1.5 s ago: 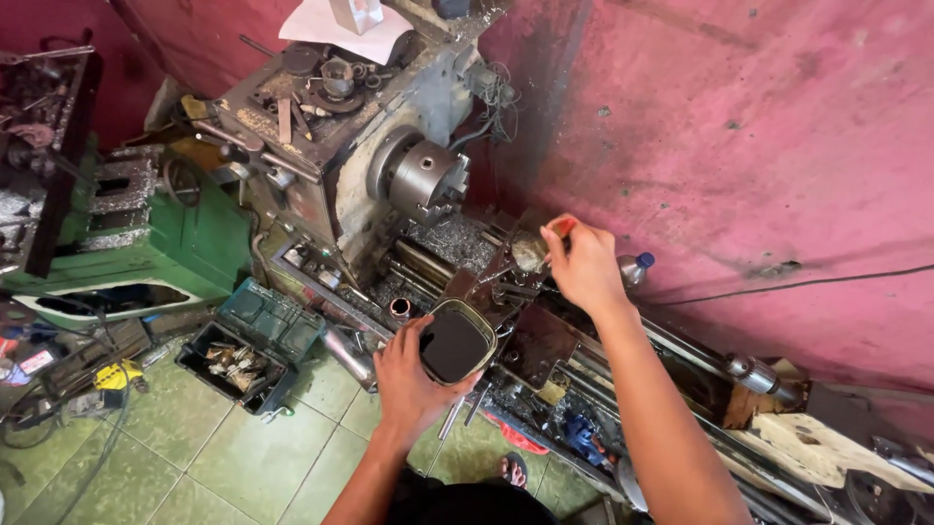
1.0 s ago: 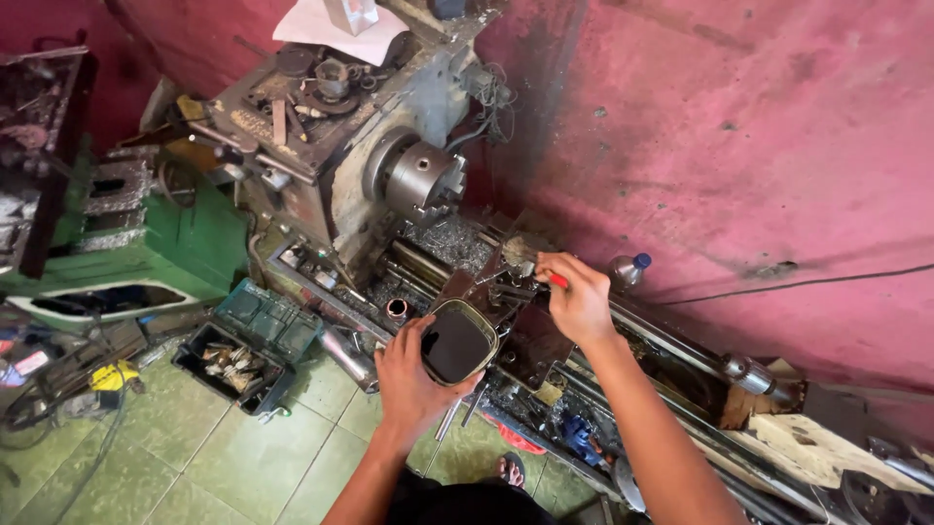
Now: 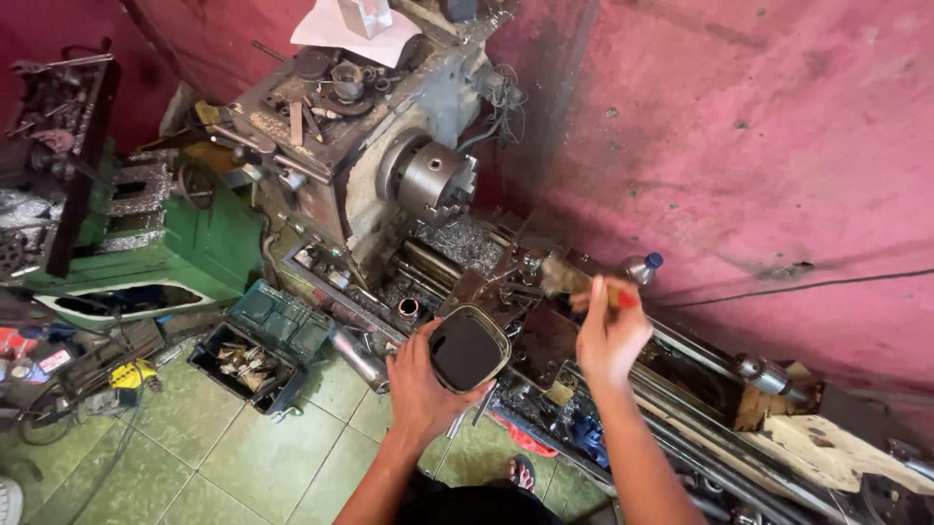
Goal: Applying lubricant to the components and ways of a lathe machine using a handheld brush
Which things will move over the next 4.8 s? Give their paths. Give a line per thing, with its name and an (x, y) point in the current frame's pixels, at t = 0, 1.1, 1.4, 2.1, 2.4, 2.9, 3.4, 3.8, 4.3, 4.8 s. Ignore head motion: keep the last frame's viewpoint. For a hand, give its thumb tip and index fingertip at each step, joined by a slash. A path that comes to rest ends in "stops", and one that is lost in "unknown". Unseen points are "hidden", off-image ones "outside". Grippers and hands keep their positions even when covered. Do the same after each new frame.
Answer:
wooden paintbrush with red tip: (587, 286) (570, 251) (565, 244) (577, 262) (570, 269) (526, 296) (550, 290) (575, 273) (544, 274) (540, 293)
right hand: (599, 281)/(594, 283) (577, 243)/(574, 247) (572, 236)/(568, 238) (586, 247)/(583, 255) (582, 265)/(574, 270) (538, 299)/(522, 295) (566, 305)/(544, 299) (586, 278)/(578, 276) (555, 269)/(547, 269) (548, 296)/(542, 297)

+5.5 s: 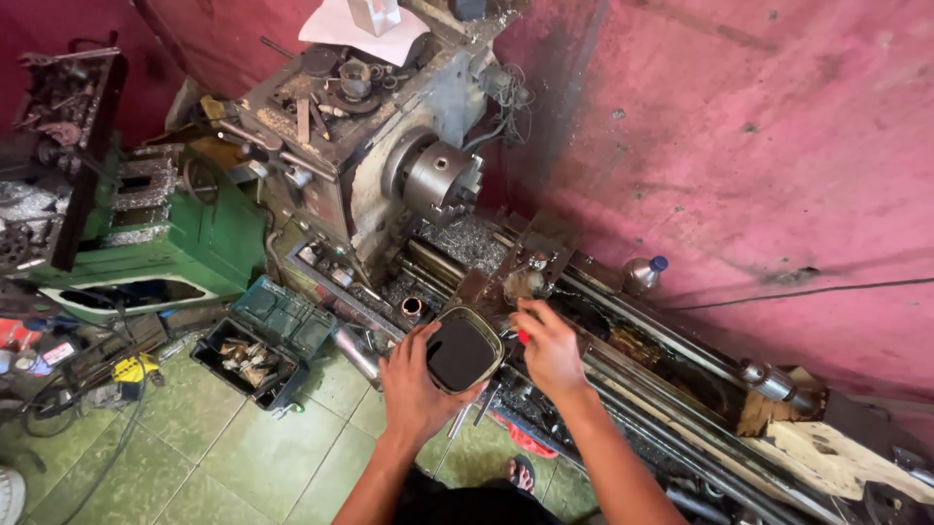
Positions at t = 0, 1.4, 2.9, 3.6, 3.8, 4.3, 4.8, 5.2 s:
square plastic oil container: (463, 350) (461, 351) (468, 348) (468, 351) (469, 352) (456, 358) (450, 362) (431, 356)
wooden paintbrush with red tip: (524, 309) (588, 292) (570, 275) (608, 286) (563, 292) (520, 330) (512, 328) (510, 326)
left hand: (485, 385)/(437, 323) (486, 383)/(438, 325) (490, 380)/(442, 322) (490, 387)/(441, 325) (490, 387)/(442, 328) (484, 390)/(432, 335) (475, 395)/(424, 339) (457, 389)/(407, 334)
right hand: (530, 329)/(511, 322) (602, 286)/(595, 287) (576, 265)/(569, 270) (624, 279)/(612, 282) (577, 296)/(563, 299) (525, 339)/(514, 335) (514, 334)/(508, 333) (517, 330)/(508, 326)

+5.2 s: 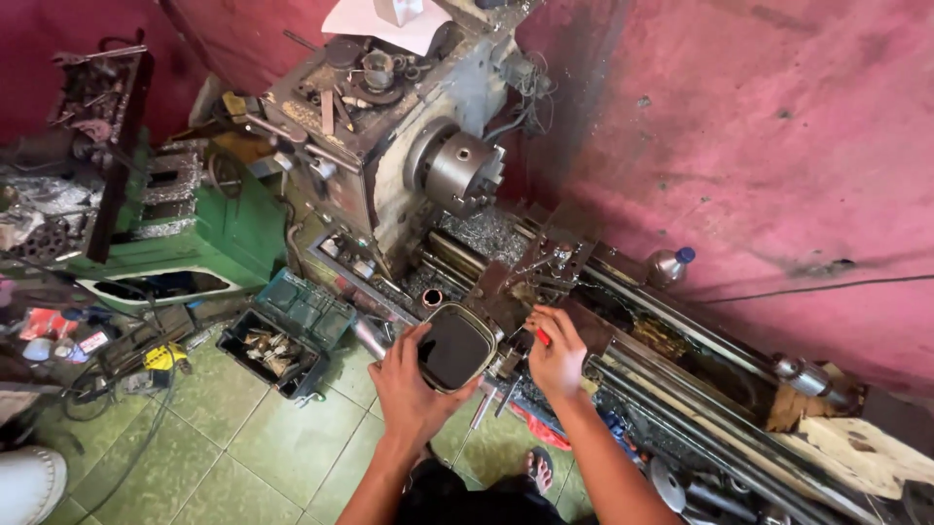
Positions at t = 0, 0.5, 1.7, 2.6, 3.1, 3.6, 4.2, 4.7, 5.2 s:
square plastic oil container: (454, 347) (454, 342) (487, 325) (508, 327) (524, 337) (542, 353) (562, 367) (563, 372) (557, 368)
wooden paintbrush with red tip: (533, 318) (555, 320) (620, 302) (593, 260) (594, 301) (642, 323) (627, 363) (634, 361) (647, 332)
left hand: (480, 380)/(429, 326) (476, 374)/(431, 321) (515, 354)/(461, 308) (536, 361)/(482, 308) (547, 370)/(498, 314) (565, 387)/(510, 326) (578, 411)/(534, 339) (578, 413)/(544, 341) (574, 409)/(535, 338)
right hand: (540, 322)/(530, 318) (556, 326)/(548, 319) (620, 294)/(620, 298) (588, 258)/(588, 258) (604, 289)/(603, 293) (656, 319)/(649, 320) (634, 359)/(629, 356) (640, 359)/(639, 354) (661, 327)/(657, 327)

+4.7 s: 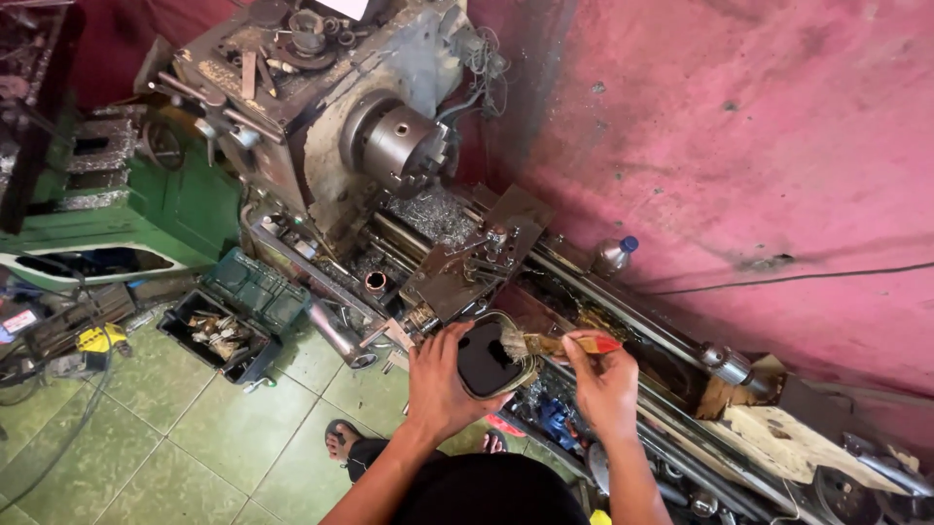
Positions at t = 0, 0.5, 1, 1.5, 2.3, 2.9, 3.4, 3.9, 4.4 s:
square plastic oil container: (492, 356) (486, 352) (451, 339) (445, 339) (442, 341) (445, 338) (451, 342) stops
wooden paintbrush with red tip: (560, 346) (579, 318) (546, 256) (544, 263) (560, 269) (559, 258) (568, 265) (538, 281) (546, 278)
left hand: (505, 398)/(473, 325) (501, 393)/(465, 321) (474, 377)/(422, 313) (470, 374)/(417, 312) (465, 376)/(417, 315) (468, 372)/(420, 312) (472, 376)/(427, 316) (468, 377)/(423, 317) (477, 376)/(429, 313)
right hand: (566, 344)/(566, 340) (593, 313)/(589, 313) (550, 246)/(547, 250) (544, 253)/(550, 265) (573, 264)/(572, 271) (570, 252)/(564, 257) (577, 254)/(577, 258) (545, 271)/(539, 273) (546, 269)/(543, 271)

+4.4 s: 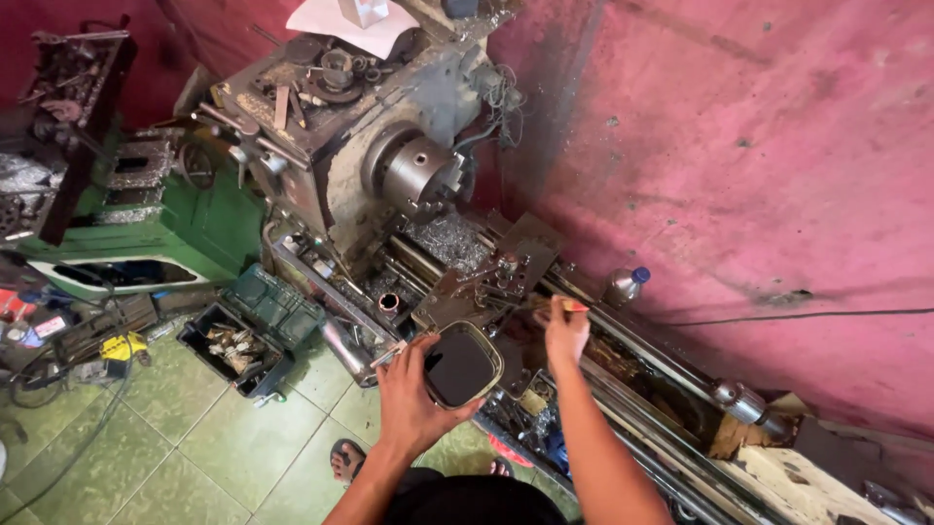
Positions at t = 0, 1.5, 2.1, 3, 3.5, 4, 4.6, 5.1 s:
square plastic oil container: (461, 366) (457, 366) (458, 368) (452, 360) (446, 350) (436, 343) (431, 354) (431, 361)
wooden paintbrush with red tip: (556, 306) (543, 340) (563, 300) (558, 264) (563, 269) (549, 261) (547, 272) (548, 288)
left hand: (483, 403)/(438, 338) (480, 402)/(432, 340) (480, 404)/(433, 343) (473, 398)/(425, 338) (471, 385)/(419, 327) (461, 380)/(408, 321) (455, 389)/(402, 330) (455, 396)/(403, 338)
right hand: (556, 297)/(553, 300) (545, 336)/(542, 339) (577, 296)/(574, 297) (570, 252)/(570, 261) (569, 257)/(573, 260) (544, 255)/(548, 262) (547, 265)/(550, 268) (551, 276)/(551, 275)

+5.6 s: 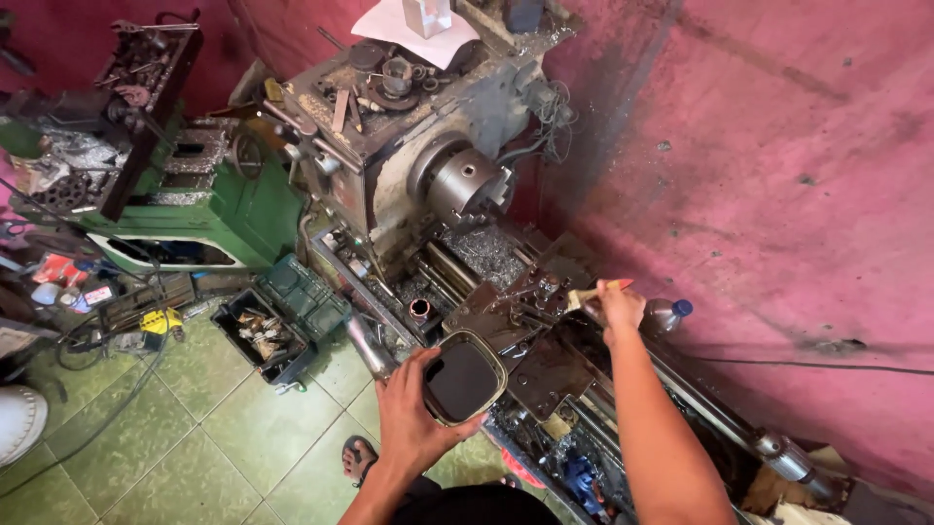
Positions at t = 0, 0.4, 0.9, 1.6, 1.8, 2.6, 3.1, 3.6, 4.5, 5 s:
wooden paintbrush with red tip: (594, 293) (584, 271) (588, 280) (592, 292) (595, 296) (592, 293) (582, 291) (579, 292) (592, 275) (601, 272)
right hand: (603, 284)/(604, 286) (586, 260)/(589, 264) (589, 282)/(592, 273) (594, 282)/(595, 281) (598, 286)/(595, 292) (601, 280)/(604, 286) (585, 280)/(585, 284) (576, 282)/(580, 291) (596, 264)/(599, 265) (606, 266)/(605, 262)

